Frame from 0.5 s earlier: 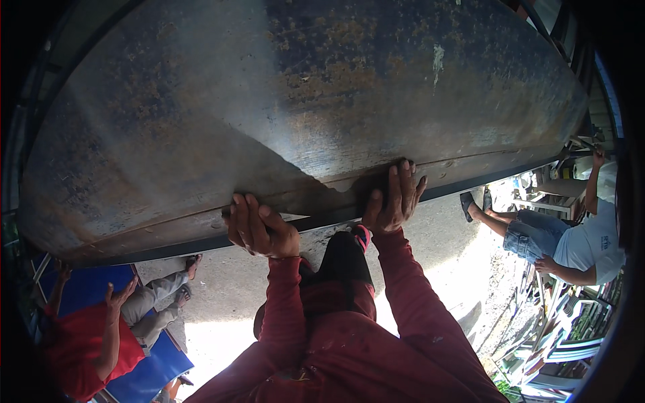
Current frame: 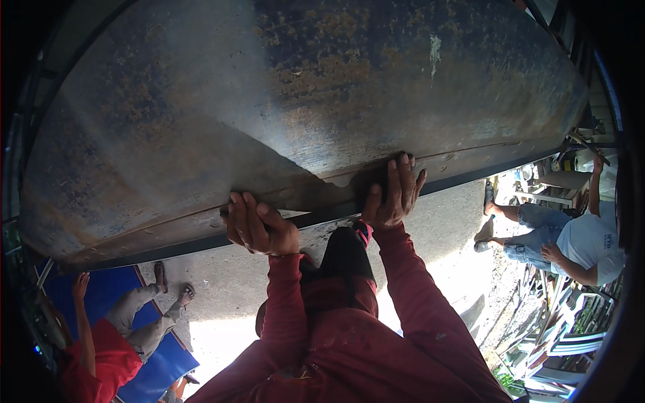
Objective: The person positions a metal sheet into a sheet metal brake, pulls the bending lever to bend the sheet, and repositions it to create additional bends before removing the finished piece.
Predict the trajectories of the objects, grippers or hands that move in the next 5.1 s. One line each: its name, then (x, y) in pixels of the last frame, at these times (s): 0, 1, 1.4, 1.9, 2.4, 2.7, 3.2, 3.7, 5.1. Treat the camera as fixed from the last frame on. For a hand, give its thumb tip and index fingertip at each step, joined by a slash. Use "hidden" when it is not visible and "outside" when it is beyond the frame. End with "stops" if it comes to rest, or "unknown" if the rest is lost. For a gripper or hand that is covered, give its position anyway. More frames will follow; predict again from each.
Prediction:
brake bending lever bar: hidden (323, 211) (323, 211) (322, 219) (326, 242) (333, 266) (358, 307) (365, 347) (382, 353)
left hand: (258, 204)/(244, 192) (261, 202)/(247, 186) (266, 214)/(241, 193) (261, 217)/(229, 199) (264, 226)/(238, 201) (261, 218)/(239, 196) (257, 185)/(241, 176) (258, 177)/(239, 174) (257, 171)/(239, 175)
right hand: (380, 184)/(394, 159) (374, 182)/(392, 155) (360, 255)/(365, 238) (357, 216)/(365, 205) (361, 239)/(372, 232) (366, 257)/(375, 253) (382, 292)/(390, 291) (397, 323)/(405, 322) (390, 306)/(395, 303)

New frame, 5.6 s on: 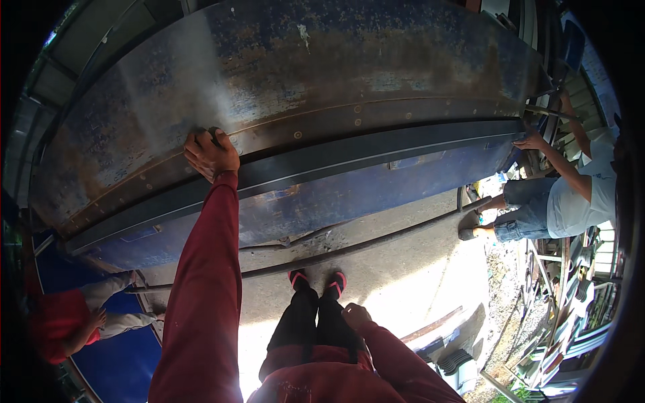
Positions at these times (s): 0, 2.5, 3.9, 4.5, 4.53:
long dark gray metal sheet: (312, 163) (340, 277) (536, 298) stops
left hand: (219, 129)/(209, 135) (207, 275)/(194, 262) (373, 387)/(375, 383) (471, 367)/(471, 361) (478, 365)/(478, 359)
right hand: (342, 312)/(346, 310) (386, 272)/(367, 267) outside outside outside

